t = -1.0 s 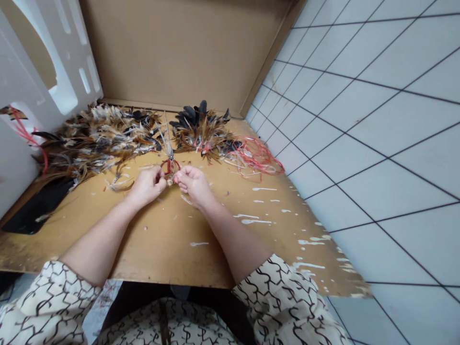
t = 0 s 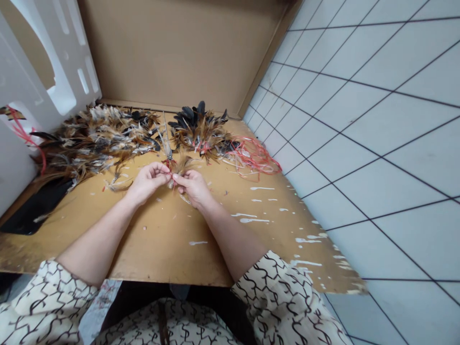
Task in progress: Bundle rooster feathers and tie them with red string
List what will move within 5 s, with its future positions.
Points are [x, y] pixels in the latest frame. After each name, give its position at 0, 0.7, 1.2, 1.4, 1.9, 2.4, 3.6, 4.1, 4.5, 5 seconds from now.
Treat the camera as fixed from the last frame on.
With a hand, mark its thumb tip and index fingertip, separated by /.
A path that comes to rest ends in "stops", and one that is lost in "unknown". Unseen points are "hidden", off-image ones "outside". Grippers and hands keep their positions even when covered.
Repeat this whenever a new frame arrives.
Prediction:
brown feather bundle tied with red string: [179, 170] [184, 175] [167, 153] [168, 157] [176, 157] [193, 138] hidden hidden hidden hidden
small bunch of brown and grey feathers: hidden hidden hidden hidden hidden hidden hidden [164, 168] [164, 171] [174, 169]
left hand: [174, 177]/[168, 173] [178, 189]/[171, 188] [170, 172]/[164, 171] [171, 174]/[164, 170] [169, 172]/[166, 169] [160, 171]/[158, 169] unknown
right hand: [170, 173]/[178, 176] [183, 161]/[190, 169] [179, 165]/[183, 170] [166, 176]/[171, 176] [167, 171]/[174, 177] [189, 151]/[194, 147] [165, 189]/[163, 189] [169, 177]/[167, 177] [162, 184]/[163, 183] [168, 176]/[173, 182]

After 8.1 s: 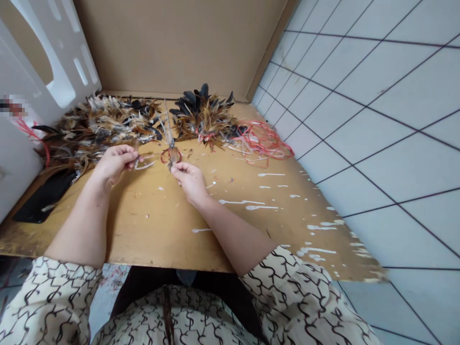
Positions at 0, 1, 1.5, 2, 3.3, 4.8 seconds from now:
small bunch of brown and grey feathers: [172, 157] [175, 159] [170, 167] [167, 168] [166, 160] [184, 154]
short pale pink string: [144, 167] [158, 168] [157, 164] [157, 162] [166, 187] [173, 177]
left hand: [141, 154]/[135, 157] [163, 162]/[155, 162] [162, 160]/[154, 160] [164, 159]/[156, 161] [173, 169]/[166, 171] [177, 177]/[170, 154]
right hand: [170, 167]/[173, 171] [171, 168]/[173, 171] [167, 173]/[171, 173] [166, 179]/[168, 176] [167, 172]/[166, 173] [177, 156]/[183, 163]

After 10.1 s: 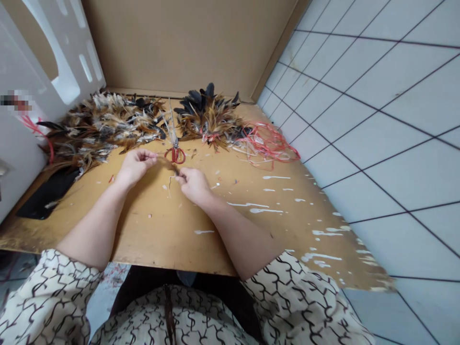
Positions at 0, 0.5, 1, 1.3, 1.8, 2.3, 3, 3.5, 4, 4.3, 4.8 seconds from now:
small bunch of brown and grey feathers: [168, 165] [170, 168] [174, 166] [177, 166] [178, 165] [190, 155] [185, 159] [181, 159] [160, 142] [135, 132] [137, 133]
clump of dark and grey loose feathers: hidden hidden [104, 148] [119, 153] [143, 157] [154, 161] stops
left hand: [160, 160]/[156, 159] [104, 160]/[108, 151] [99, 157]/[97, 155] [112, 157]/[112, 154] [134, 162]/[138, 157] [165, 156]/[168, 154] [180, 173]/[176, 173] [179, 175]/[175, 174] [162, 160]/[158, 159] [137, 143]/[134, 143] [141, 145]/[138, 145]
right hand: [176, 176]/[175, 181] [176, 177]/[174, 180] [175, 176]/[174, 179] [175, 175]/[174, 178] [175, 175]/[175, 178] [178, 163]/[182, 168] [172, 167]/[173, 168] [169, 166]/[175, 169] [175, 141]/[182, 145] [160, 156]/[160, 156] [158, 163]/[155, 165]

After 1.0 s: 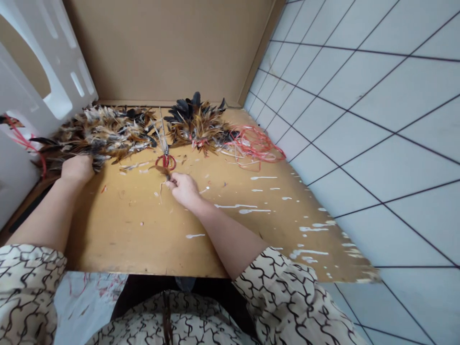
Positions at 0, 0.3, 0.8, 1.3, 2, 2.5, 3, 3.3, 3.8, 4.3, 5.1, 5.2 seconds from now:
small bunch of brown and grey feathers: [165, 172] [168, 172] [169, 171] [177, 161] [172, 166] [169, 166] [148, 151] [124, 143] [126, 144] [139, 150] [127, 145] [128, 145]
clump of dark and grey loose feathers: [96, 159] [112, 163] [135, 166] [138, 169] stops
left hand: [91, 167]/[90, 166] [104, 167]/[105, 164] [126, 170]/[130, 166] [154, 164]/[157, 162] [168, 179]/[164, 180] [168, 181]/[164, 181] [151, 167]/[147, 167] [126, 152]/[123, 153] [130, 154]/[127, 155] [142, 162]/[139, 161] [133, 156]/[129, 157] [133, 158]/[130, 157]
right hand: [166, 182]/[166, 185] [166, 181]/[166, 183] [166, 181]/[166, 184] [167, 170]/[171, 174] [160, 174]/[161, 174] [158, 173]/[164, 175] [163, 149]/[169, 153] [151, 164]/[150, 163] [149, 170]/[146, 172] [137, 159]/[147, 159] [153, 165]/[150, 165] [153, 169]/[150, 169]

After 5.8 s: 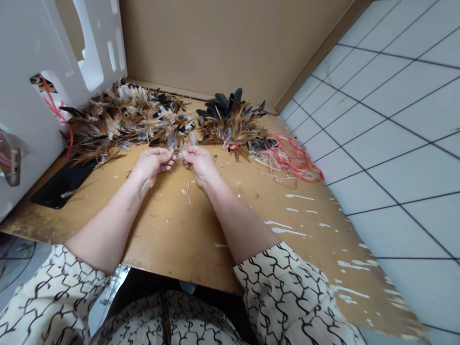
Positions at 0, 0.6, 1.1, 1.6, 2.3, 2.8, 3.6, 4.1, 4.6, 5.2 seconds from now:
small bunch of brown and grey feathers: [172, 141] [176, 141] [179, 143] [176, 145] [153, 131] [151, 129] [156, 133] [163, 136] [165, 138] [167, 137]
left hand: [174, 153]/[172, 153] [177, 155]/[174, 154] [181, 160]/[177, 160] [179, 160]/[176, 159] [156, 139]/[154, 139] [159, 139]/[154, 140] [162, 142]/[159, 143] [169, 147]/[164, 148] [171, 147]/[166, 150] [171, 148]/[169, 150]
right hand: [180, 152]/[182, 154] [172, 152]/[177, 153] [172, 154]/[179, 154] [170, 148]/[177, 149] [168, 154]/[164, 152] [167, 158]/[165, 156] [181, 160]/[185, 162] [189, 164]/[188, 163] stops

